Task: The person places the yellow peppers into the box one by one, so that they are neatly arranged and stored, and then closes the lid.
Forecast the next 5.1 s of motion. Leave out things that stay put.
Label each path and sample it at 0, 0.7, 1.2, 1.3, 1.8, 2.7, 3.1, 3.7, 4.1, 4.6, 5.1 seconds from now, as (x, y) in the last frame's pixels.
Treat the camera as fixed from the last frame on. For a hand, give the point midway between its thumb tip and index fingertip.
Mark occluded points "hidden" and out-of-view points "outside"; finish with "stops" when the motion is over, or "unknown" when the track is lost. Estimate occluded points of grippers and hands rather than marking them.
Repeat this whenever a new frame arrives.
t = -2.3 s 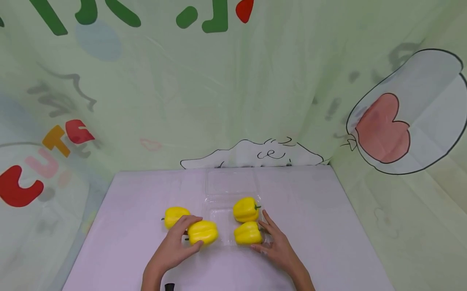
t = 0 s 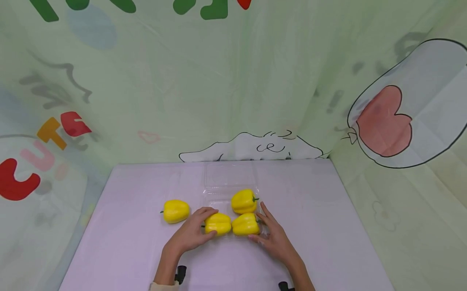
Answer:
left hand: (229, 221) (230, 221) (231, 222) (231, 222) (231, 222) (222, 215) (198, 207) (185, 208) stops

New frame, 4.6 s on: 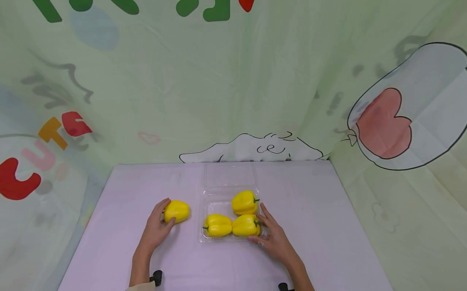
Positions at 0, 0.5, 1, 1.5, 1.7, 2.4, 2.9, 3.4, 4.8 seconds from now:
yellow bell pepper: (177, 212) (177, 211) (178, 206) (187, 201) (192, 201) (209, 200) (216, 201) stops
left hand: (184, 209) (185, 208) (186, 203) (194, 199) (199, 199) (217, 198) (224, 199) (226, 200) (225, 203)

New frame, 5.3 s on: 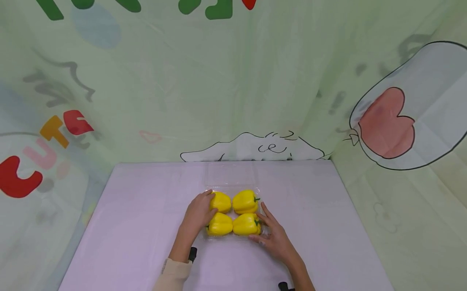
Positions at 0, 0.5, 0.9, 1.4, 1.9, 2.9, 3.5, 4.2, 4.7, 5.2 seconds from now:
left hand: (227, 202) (227, 201) (226, 200) (216, 188) (210, 183) (216, 181) (215, 180) (213, 191) (210, 212) (214, 226)

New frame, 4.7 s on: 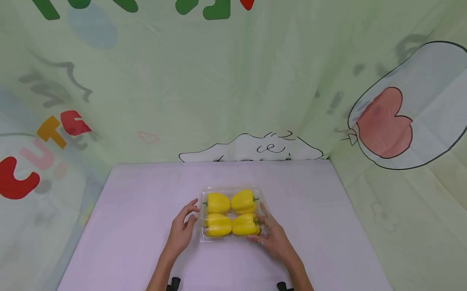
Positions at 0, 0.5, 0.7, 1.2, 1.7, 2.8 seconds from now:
left hand: (209, 213) (212, 227) (214, 228) (216, 240) (214, 240) unknown
right hand: (261, 224) (261, 224) (261, 224) (262, 224) (270, 223) unknown

